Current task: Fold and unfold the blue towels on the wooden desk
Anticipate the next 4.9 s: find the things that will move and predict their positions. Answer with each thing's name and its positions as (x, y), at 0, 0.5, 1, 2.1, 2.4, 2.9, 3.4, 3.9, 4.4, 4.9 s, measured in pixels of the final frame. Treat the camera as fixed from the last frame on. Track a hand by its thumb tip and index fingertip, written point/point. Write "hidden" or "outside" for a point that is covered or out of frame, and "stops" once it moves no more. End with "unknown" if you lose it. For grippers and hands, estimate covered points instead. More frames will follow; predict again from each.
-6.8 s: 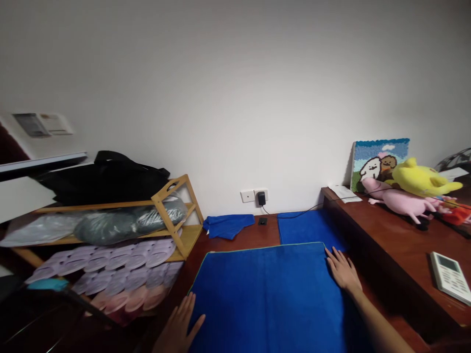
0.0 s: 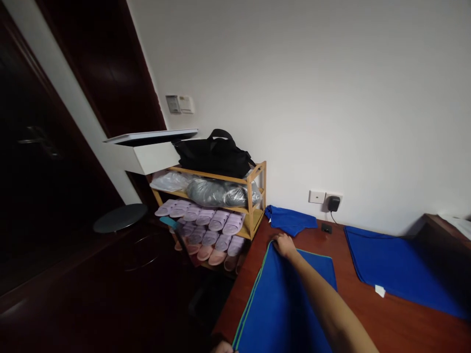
blue towel with green trim: (283, 304) (284, 307) (289, 314) outside hidden outside outside (333, 330) (312, 302) (295, 298)
right hand: (274, 242)/(271, 241) (275, 242)/(271, 241) (307, 238)/(305, 233) outside unknown

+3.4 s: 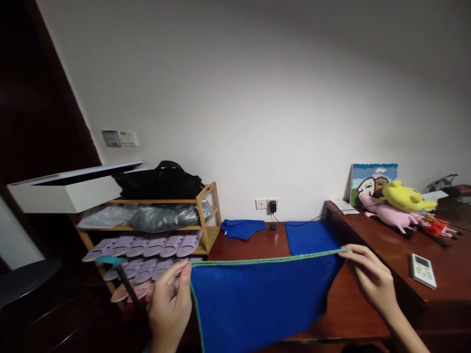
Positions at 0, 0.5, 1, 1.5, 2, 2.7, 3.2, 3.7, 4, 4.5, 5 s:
blue towel with green trim: (261, 299) (264, 293) (258, 287) (245, 289) (252, 297) (262, 294) (260, 285) stops
left hand: (187, 271)/(182, 263) (222, 263)/(226, 265) (215, 270)/(220, 267) (209, 294)/(214, 285) (224, 326)/(224, 307) (262, 303)/(260, 283) (262, 277)/(262, 267) (267, 260)/(265, 251) (250, 260)/(245, 251) (246, 258)/(241, 250) (274, 260)/(272, 252)
right hand: (351, 260)/(339, 257) (302, 256)/(296, 258) (284, 248)/(278, 248) (249, 289)/(249, 276) (267, 290)/(262, 278) (285, 272)/(286, 261) (279, 263)/(283, 254) (280, 262)/(284, 252) (280, 262)/(284, 253) (276, 258)/(281, 249) (277, 258)/(281, 249)

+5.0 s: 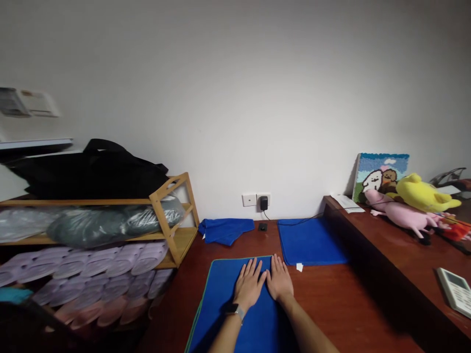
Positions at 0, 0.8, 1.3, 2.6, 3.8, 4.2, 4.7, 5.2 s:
left hand: (265, 272)/(262, 260) (232, 272)/(226, 260) (265, 278)/(262, 265) (236, 283)/(230, 267) (249, 298)/(244, 279) (231, 296)/(225, 278) (231, 293)/(224, 275) (276, 298)/(270, 279)
right hand: (269, 269)/(273, 256) (268, 269)/(273, 256) (269, 268)/(273, 255) (270, 286)/(275, 269) (270, 284)/(275, 268) (269, 283)/(274, 266) (277, 289)/(280, 271) (273, 294)/(274, 276)

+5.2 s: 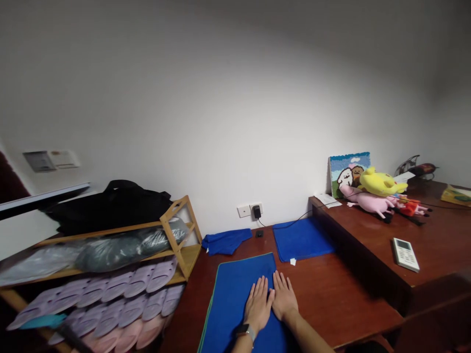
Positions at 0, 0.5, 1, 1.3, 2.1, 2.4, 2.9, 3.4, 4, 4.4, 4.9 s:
left hand: (274, 291)/(269, 277) (229, 317)/(221, 299) (228, 317)/(221, 299) (249, 305)/(245, 286) (221, 328)/(214, 311) (222, 327)/(215, 310) (246, 320)/(241, 299) (243, 329)/(236, 310) (224, 337)/(213, 318) (251, 326)/(243, 304) (239, 329)/(230, 310)
right hand: (272, 288)/(273, 274) (272, 289)/(275, 274) (274, 296)/(278, 280) (272, 295)/(277, 278) (272, 296)/(278, 279) (276, 304)/(281, 287) (276, 312)/(281, 292) (277, 311)/(281, 291) (280, 333)/(284, 309) stops

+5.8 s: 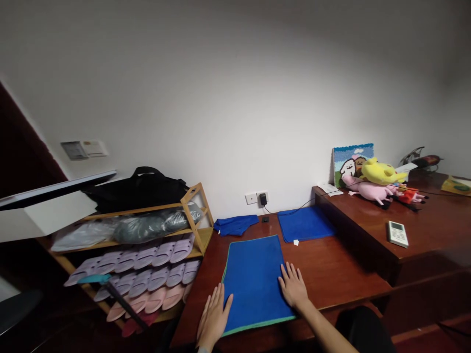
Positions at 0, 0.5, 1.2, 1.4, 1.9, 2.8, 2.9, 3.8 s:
left hand: (230, 298)/(222, 284) (230, 298)/(223, 284) (229, 298)/(222, 284) (229, 298)/(222, 284) (229, 298)/(222, 284) (231, 297)/(223, 284) (231, 297)/(223, 284) (267, 278)/(260, 265)

